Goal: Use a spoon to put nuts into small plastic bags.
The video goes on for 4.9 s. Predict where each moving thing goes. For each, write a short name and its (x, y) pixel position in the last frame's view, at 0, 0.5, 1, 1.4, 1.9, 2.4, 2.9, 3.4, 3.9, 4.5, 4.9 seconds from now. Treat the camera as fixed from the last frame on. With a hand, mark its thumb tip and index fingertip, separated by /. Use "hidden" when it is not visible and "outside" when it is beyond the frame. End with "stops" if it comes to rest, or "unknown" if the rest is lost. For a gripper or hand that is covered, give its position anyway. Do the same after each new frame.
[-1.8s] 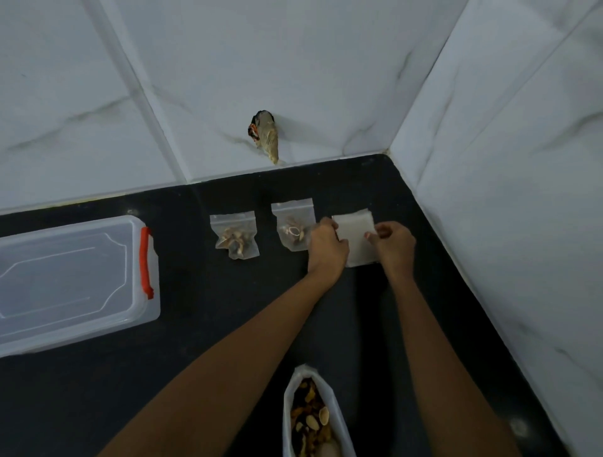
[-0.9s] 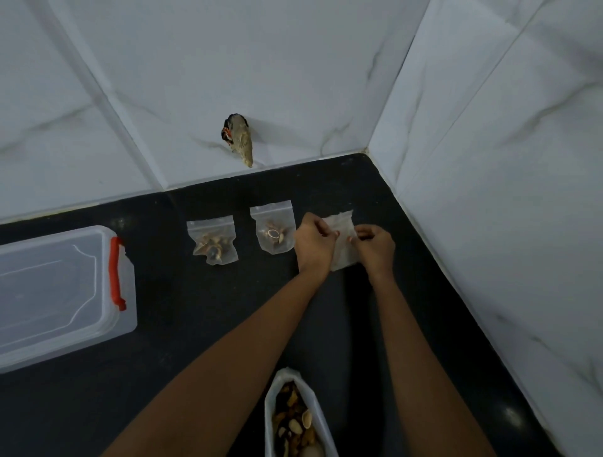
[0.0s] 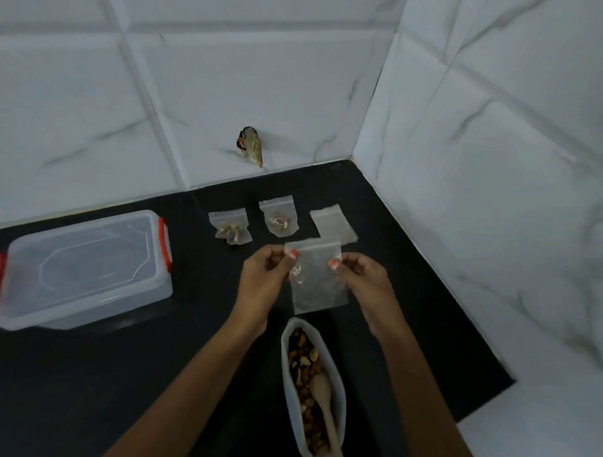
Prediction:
small clear zip bag: (317, 276) (238, 429) (233, 443) outside outside outside outside (247, 438) (279, 440) (273, 430) (273, 430)
wooden spoon: (327, 413) (327, 413) (327, 413) (327, 413) hidden hidden hidden (333, 398) (341, 386) (327, 365) (332, 367)
left hand: (294, 255)/(299, 249) (242, 376)/(239, 365) (220, 440)/(225, 436) (204, 445)/(197, 443) (219, 450)/(221, 432) outside/(241, 406) outside/(264, 443) (280, 451)/(268, 411) outside/(302, 407) (296, 441)/(295, 411) (298, 435)/(295, 407)
right hand: (329, 264)/(331, 255) (270, 396)/(260, 397) (233, 444)/(221, 445) (254, 429)/(247, 433) (260, 443)/(246, 423) outside/(243, 418) outside/(239, 431) outside/(330, 423) (328, 416)/(328, 399) (328, 394)/(322, 381) (336, 396)/(329, 385)

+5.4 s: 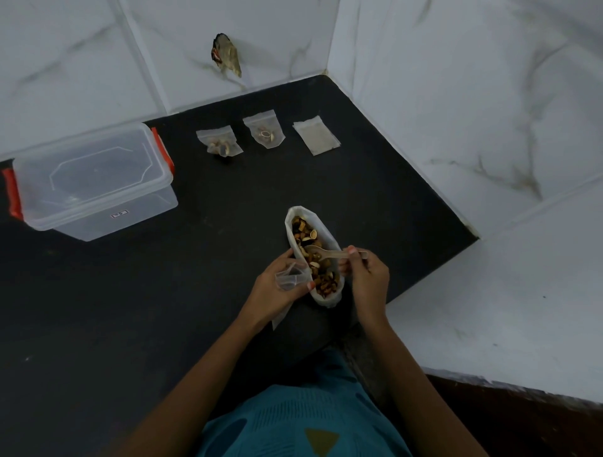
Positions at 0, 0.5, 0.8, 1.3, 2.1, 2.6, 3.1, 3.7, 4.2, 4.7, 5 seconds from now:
small clear zip bag: (291, 280) (291, 280) (285, 276) (297, 265) (300, 262) (296, 260) (284, 277) (296, 283) (295, 283) (289, 278) (296, 269)
wooden spoon: (339, 254) (348, 255) (357, 255) (346, 249) (324, 268) (341, 253) (347, 263) (343, 264) (350, 257) (358, 254) (351, 253)
left hand: (312, 282)/(309, 261) (313, 283)/(308, 257) (309, 286)/(294, 256) (323, 278)/(299, 242) (331, 268)/(312, 236) (325, 266)/(305, 234) (307, 280)/(295, 256) (315, 287)/(309, 268) (314, 288)/(309, 268) (312, 287)/(298, 258) (322, 278)/(303, 246)
right hand: (353, 248)/(342, 253) (370, 251)/(360, 253) (382, 251)/(371, 254) (373, 237)/(363, 242) (330, 271)/(320, 258) (372, 249)/(358, 244) (353, 265)/(350, 260) (360, 256)/(349, 263) (373, 251)/(362, 254) (385, 250)/(375, 250) (383, 242)/(369, 245)

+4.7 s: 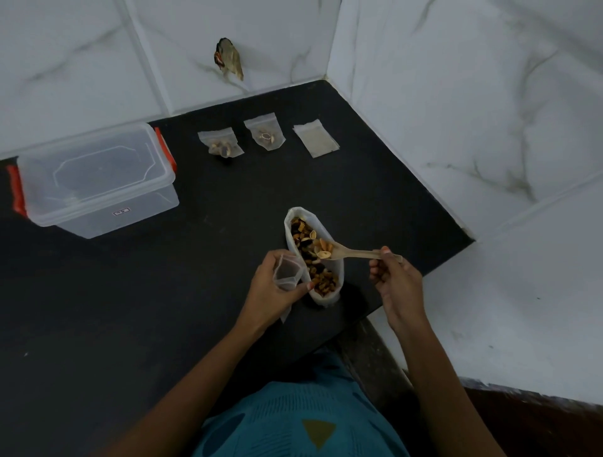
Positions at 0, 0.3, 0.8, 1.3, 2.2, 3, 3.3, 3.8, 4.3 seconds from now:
small clear zip bag: (288, 276) (295, 267) (303, 263) (301, 262) (292, 272) (291, 271) (288, 272) (296, 267) (302, 261)
wooden spoon: (357, 253) (350, 251) (319, 262) (330, 260) (338, 249) (341, 257) (346, 255) (352, 247) (321, 267)
left hand: (311, 285)/(298, 257) (321, 277)/(303, 245) (334, 268)/(318, 246) (326, 268)/(306, 242) (311, 274)/(301, 253) (309, 274)/(301, 254) (309, 275)/(300, 253) (317, 277)/(301, 246) (330, 268)/(314, 241)
right hand: (383, 249)/(374, 249) (381, 241)/(368, 244) (310, 261)/(304, 255) (338, 258)/(333, 251) (346, 250)/(339, 247) (359, 250)/(350, 255) (368, 250)/(359, 253) (377, 239)/(366, 241) (317, 271)/(308, 259)

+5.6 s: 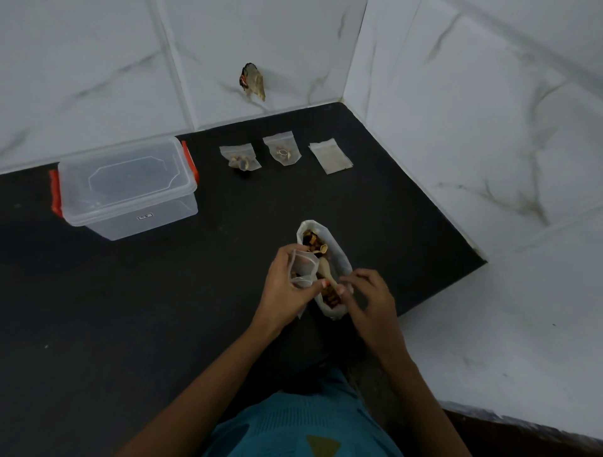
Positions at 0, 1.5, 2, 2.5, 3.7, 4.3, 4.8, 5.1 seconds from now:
small clear zip bag: (302, 272) (317, 267) (315, 261) (319, 266) (308, 259) (286, 231) (264, 196) (259, 199)
left hand: (327, 281)/(311, 247) (302, 236)/(310, 232) (314, 242)/(318, 237) (320, 247)/(324, 241) (288, 235)/(301, 233) (265, 214)/(277, 210) (245, 182)/(245, 183) (242, 189)/(234, 187)
right hand: (339, 285)/(336, 278) (329, 247)/(331, 234) (335, 239)/(329, 240) (326, 246)/(319, 241) (325, 242)/(317, 239) (306, 212)/(296, 212) (271, 179)/(274, 178) (264, 182)/(267, 181)

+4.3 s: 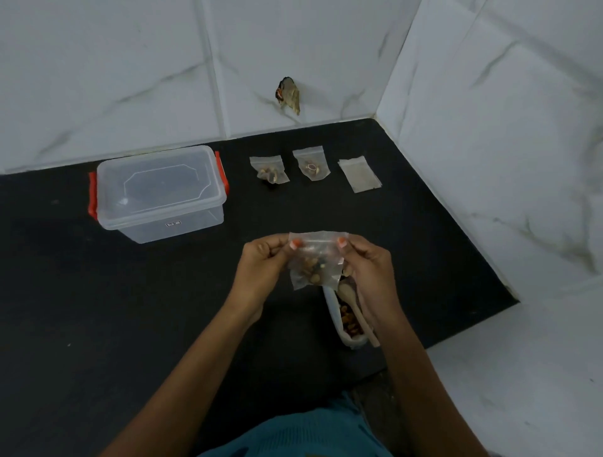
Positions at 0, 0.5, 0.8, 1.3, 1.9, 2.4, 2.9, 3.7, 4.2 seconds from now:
small clear zip bag: (317, 259) (292, 213) (285, 214) stops
small clear zip bag: (360, 174) (360, 174) (360, 174) (360, 174) (358, 175) (366, 165) (352, 206) (302, 303) (305, 302)
left hand: (296, 239)/(309, 236) (273, 198)/(273, 198) (269, 203)/(261, 199) (322, 182)/(323, 177) (347, 173)/(340, 168) (353, 165)/(350, 159) (337, 199)/(334, 192) (291, 276)/(286, 256) (300, 295)/(305, 292)
right hand: (338, 240)/(327, 239) (300, 196)/(303, 195) (292, 197)/(295, 196) (346, 178)/(346, 176) (373, 177)/(374, 171) (383, 167)/(383, 161) (371, 214)/(375, 205) (324, 285)/(317, 276) (309, 298)/(302, 291)

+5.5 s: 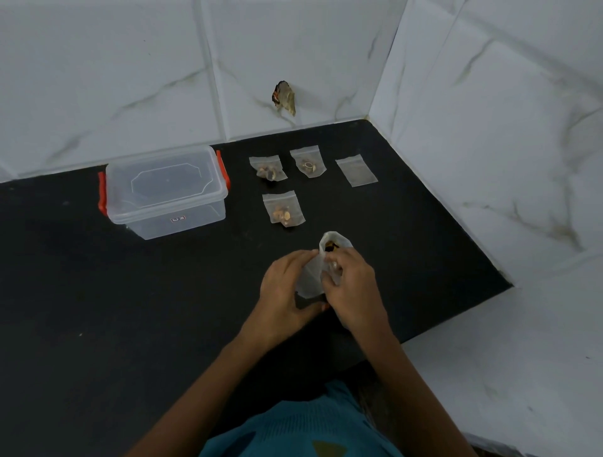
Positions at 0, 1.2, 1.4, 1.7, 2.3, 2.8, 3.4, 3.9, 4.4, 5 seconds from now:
small clear zip bag: (312, 277) (309, 279) (317, 287) (323, 297) (323, 298) (322, 298) (323, 299) stops
wooden spoon: (349, 299) (349, 299) (355, 299) (362, 291) (368, 299) (363, 302) (371, 284) (377, 289) (377, 295) (376, 296)
left hand: (332, 305)/(321, 249) (333, 293)/(314, 250) (339, 301)/(328, 267) (342, 309)/(340, 282) (338, 308)/(341, 285) (338, 307)/(339, 284) (347, 310)/(340, 286) (349, 312)/(343, 286) (351, 313)/(348, 289) (351, 313)/(348, 284)
right hand: (325, 263)/(321, 255) (369, 289)/(368, 283) (356, 335)/(358, 303) (369, 299)/(364, 285) (379, 295)/(373, 295) (370, 300)/(363, 299) (377, 283)/(370, 281) (395, 281)/(385, 285) (396, 286)/(386, 291) (395, 291)/(386, 291)

